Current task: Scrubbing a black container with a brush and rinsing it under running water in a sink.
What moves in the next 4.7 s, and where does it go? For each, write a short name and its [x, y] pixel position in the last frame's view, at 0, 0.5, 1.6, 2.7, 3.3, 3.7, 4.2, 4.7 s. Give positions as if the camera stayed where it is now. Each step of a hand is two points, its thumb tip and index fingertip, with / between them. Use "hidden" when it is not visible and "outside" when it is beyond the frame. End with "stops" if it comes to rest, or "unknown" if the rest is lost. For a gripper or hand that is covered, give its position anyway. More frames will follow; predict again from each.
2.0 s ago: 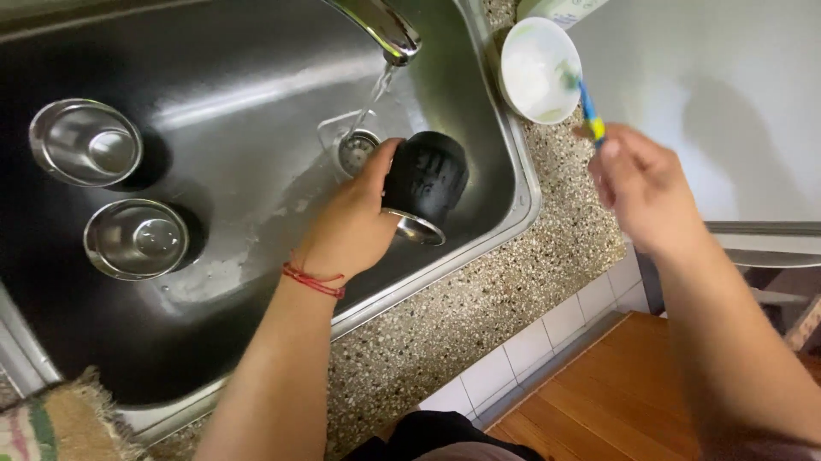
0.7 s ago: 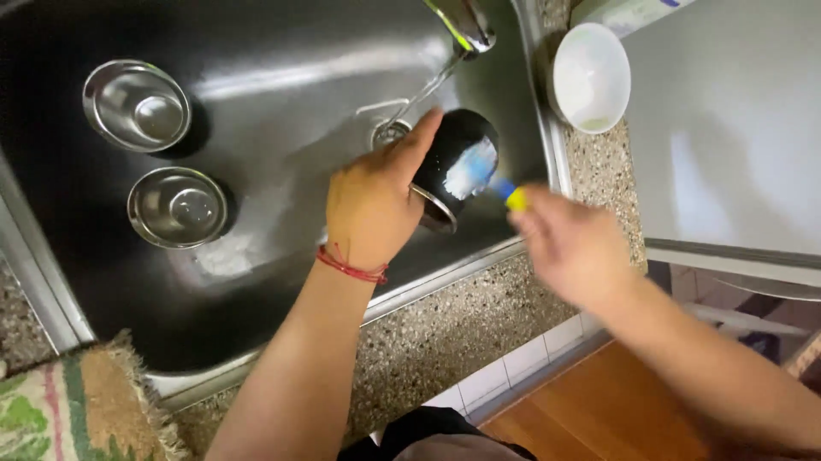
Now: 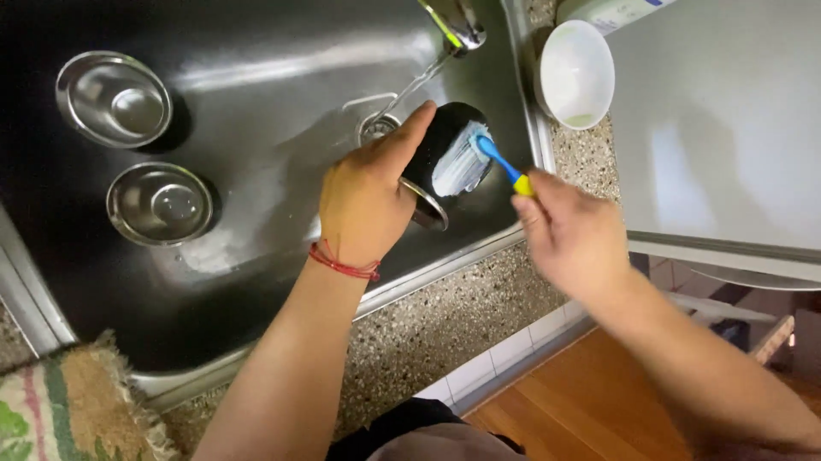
black cup with metal rim: [445, 163] [440, 152] [430, 146] [436, 161] [439, 157] [437, 156] [443, 158] [443, 160]
blue and yellow toothbrush: [520, 182] [488, 207] [479, 199] [477, 211] [501, 170] [505, 156] [515, 168] [504, 175]
left hand: [396, 166]/[429, 107] [395, 156]/[415, 95] [382, 161]/[406, 91] [388, 164]/[416, 99] [388, 168]/[416, 101] [382, 168]/[416, 104] [386, 167]/[423, 102] [391, 163]/[426, 105]
right hand: [521, 202]/[519, 186] [483, 226]/[486, 207] [475, 219]/[481, 211] [475, 233]/[480, 220] [494, 186]/[499, 192] [503, 172]/[505, 163] [510, 185]/[515, 176] [504, 195]/[508, 192]

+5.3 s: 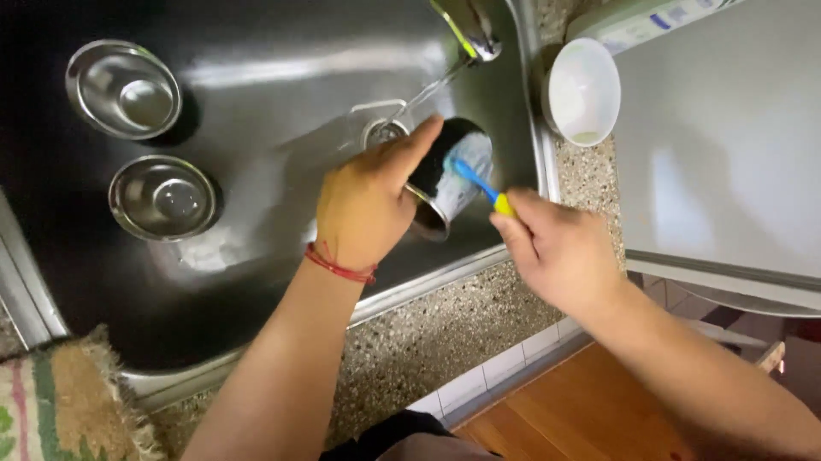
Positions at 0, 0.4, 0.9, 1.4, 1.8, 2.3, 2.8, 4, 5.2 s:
black cup with metal rim: [448, 174] [453, 175] [451, 163] [453, 170] [375, 119] [348, 93] [302, 134] [287, 143] [308, 150]
blue and yellow toothbrush: [500, 202] [527, 188] [507, 208] [515, 221] [418, 177] [400, 129] [350, 151] [343, 170] [356, 144]
left hand: [395, 177]/[436, 121] [400, 173]/[445, 119] [402, 163]/[429, 106] [430, 150]/[435, 109] [368, 108]/[357, 66] [293, 94]/[303, 59] [268, 91]/[296, 84] [252, 78]/[288, 100] [298, 100]/[290, 115]
right hand: [501, 220]/[504, 209] [519, 202]/[520, 198] [496, 222]/[502, 218] [515, 226]/[505, 221] [416, 179]/[401, 183] [391, 135]/[376, 135] [367, 150]/[349, 176] [348, 168]/[363, 197] [360, 140]/[380, 182]

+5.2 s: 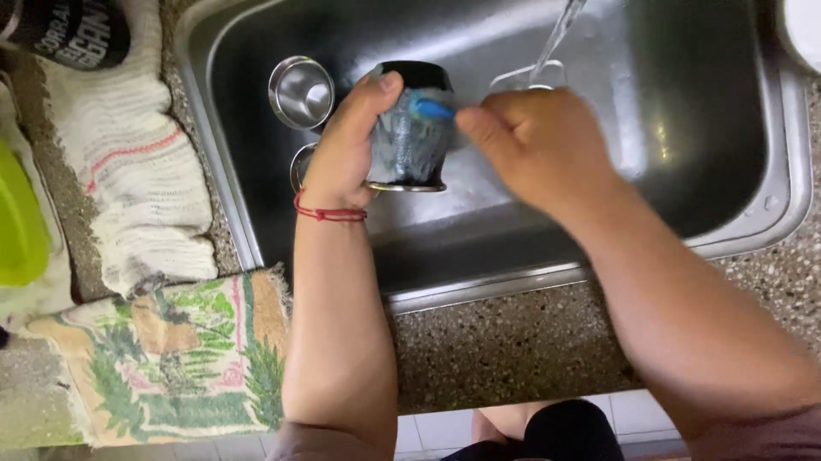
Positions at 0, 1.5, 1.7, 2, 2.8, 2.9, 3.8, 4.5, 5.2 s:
black cup with metal rim: [410, 127] [410, 134] [410, 134] [405, 133] [407, 146] [412, 137] [419, 116] [408, 118] [407, 115]
blue and yellow toothbrush: [459, 117] [455, 118] [435, 168] [445, 140] [435, 171] [471, 108] [486, 107] [479, 134] [454, 145]
left hand: [395, 79]/[398, 95] [396, 84]/[417, 92] [392, 82]/[414, 81] [394, 84]/[415, 85] [397, 98]/[429, 92] [393, 87]/[417, 89] [404, 68]/[385, 56] [394, 69]/[404, 76] [378, 62]/[419, 72]
right hand: [458, 111]/[491, 157] [456, 113]/[503, 161] [435, 148]/[461, 183] [443, 134]/[457, 156] [441, 166]/[478, 176] [472, 101]/[480, 124] [493, 95]/[497, 135] [481, 129]/[526, 155] [454, 138]/[467, 154]

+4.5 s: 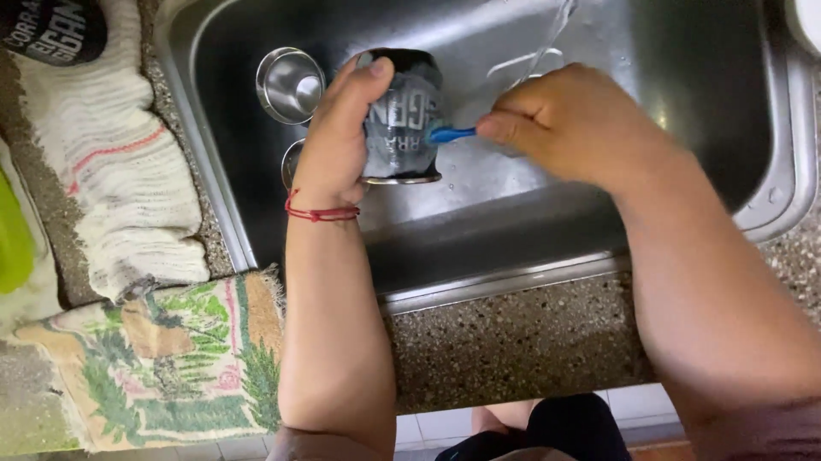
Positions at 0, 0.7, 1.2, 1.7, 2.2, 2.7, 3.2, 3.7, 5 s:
blue and yellow toothbrush: [475, 131] [450, 143] [436, 165] [437, 169] [442, 158] [473, 123] [470, 133] [472, 130] [470, 121]
left hand: [385, 65]/[395, 72] [367, 58]/[411, 66] [362, 61]/[411, 68] [361, 56]/[418, 61] [348, 55]/[412, 58] [366, 54]/[433, 71] [369, 56]/[430, 67] [381, 60]/[429, 70] [405, 70]/[381, 50]
right hand: [477, 125]/[524, 152] [450, 136]/[463, 152] [438, 162]/[475, 178] [439, 169]/[455, 178] [444, 156]/[455, 168] [480, 123]/[494, 149] [483, 126]/[495, 152] [485, 126]/[497, 149] [476, 116]/[520, 144]

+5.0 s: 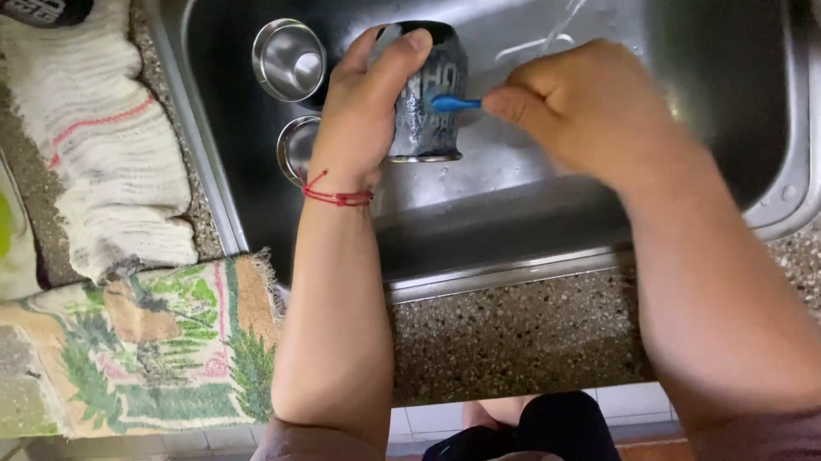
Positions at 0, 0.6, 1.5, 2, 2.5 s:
black cup with metal rim: [421, 92] [408, 86] [410, 101] [431, 74] [420, 86]
blue and yellow toothbrush: [478, 104] [474, 104] [457, 99] [481, 69] [455, 111]
left hand: [415, 41]/[387, 25] [389, 31]/[370, 24] [417, 53]/[407, 40] [458, 108]/[411, 1] [432, 129]/[412, 5]
right hand: [485, 99]/[529, 131] [479, 101]/[525, 131] [459, 93]/[506, 123] [487, 58]/[487, 93] [460, 107]/[483, 131]

